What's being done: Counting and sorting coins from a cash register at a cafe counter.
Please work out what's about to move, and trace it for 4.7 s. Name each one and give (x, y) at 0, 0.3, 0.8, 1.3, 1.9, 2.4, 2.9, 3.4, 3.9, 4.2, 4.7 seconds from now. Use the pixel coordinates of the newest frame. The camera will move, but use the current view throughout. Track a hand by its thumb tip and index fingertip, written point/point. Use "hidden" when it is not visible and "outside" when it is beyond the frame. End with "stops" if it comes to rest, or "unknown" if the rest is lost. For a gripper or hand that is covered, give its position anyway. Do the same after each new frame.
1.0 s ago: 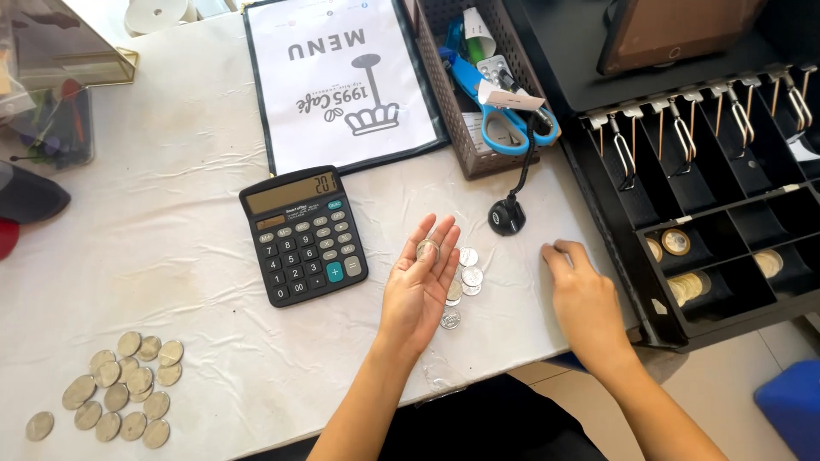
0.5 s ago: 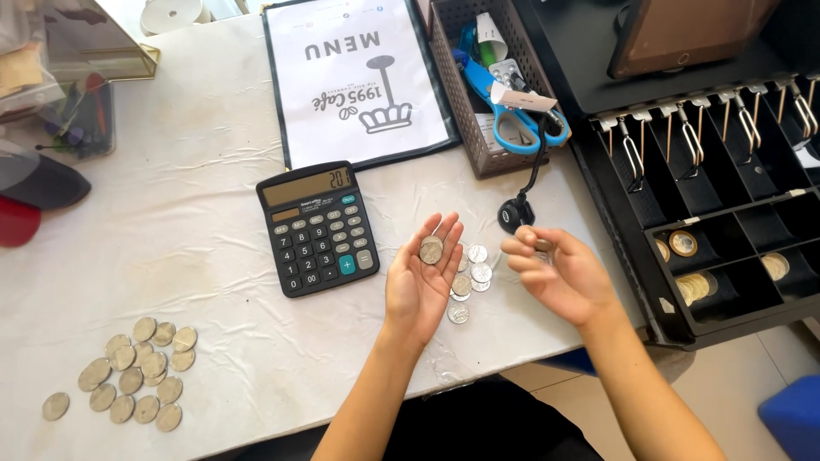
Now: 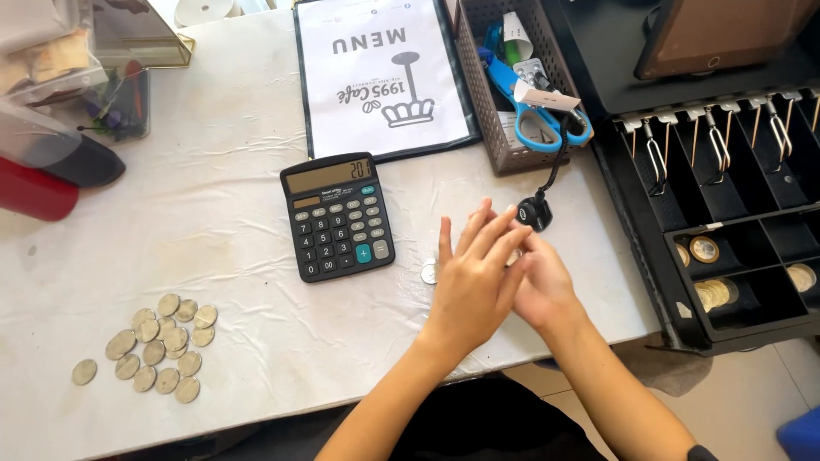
handful of silver coins: (503, 242) (542, 239) (544, 233) (556, 236) (535, 245) (548, 244) (562, 239) (528, 258) (525, 256) stops
left hand: (522, 260)/(528, 231) (464, 262)/(468, 248) (487, 260)/(481, 240) (486, 218)/(475, 226) (512, 207)/(511, 193) (491, 283)/(496, 258) (516, 285)/(509, 264) (538, 230)/(526, 206) (466, 298)/(472, 276) (469, 278)/(472, 264) (461, 292)/(469, 272)
right hand: (519, 223)/(489, 215) (561, 201)/(517, 194) (561, 201)/(524, 196) (564, 208)/(544, 205) (550, 216)/(523, 213) (549, 214)/(533, 214) (570, 213)/(553, 211) (530, 224)/(507, 221) (518, 242)/(507, 232) (522, 235)/(499, 234) (517, 236)/(493, 237)

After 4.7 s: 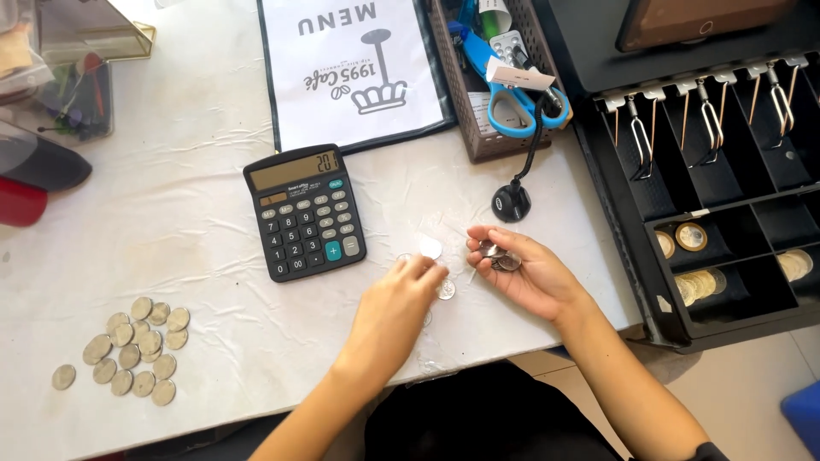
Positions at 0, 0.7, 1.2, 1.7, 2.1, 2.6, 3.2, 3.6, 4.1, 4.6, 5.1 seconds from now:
handful of silver coins: (501, 256) (500, 253) (500, 259) (495, 252) (499, 252) (500, 260) (496, 253) (496, 255) (487, 260) (468, 249) (393, 269)
left hand: (434, 294)/(442, 274) (450, 302)/(441, 278) (494, 268)/(477, 254) (419, 318)/(413, 299) (404, 283)/(388, 270) (498, 262)/(482, 245) (435, 262)/(425, 241) (439, 267)/(436, 244) (475, 258)/(467, 233) (423, 251)/(444, 219) (373, 239)/(383, 239)
right hand: (497, 233)/(473, 233) (505, 229)/(474, 231) (500, 232)/(473, 235) (499, 232)/(473, 232) (505, 232)/(478, 232) (504, 231)/(479, 231) (498, 234)/(475, 234) (502, 234)/(475, 234) (495, 236)/(466, 236) (479, 237)/(453, 229) (406, 301)/(392, 279)

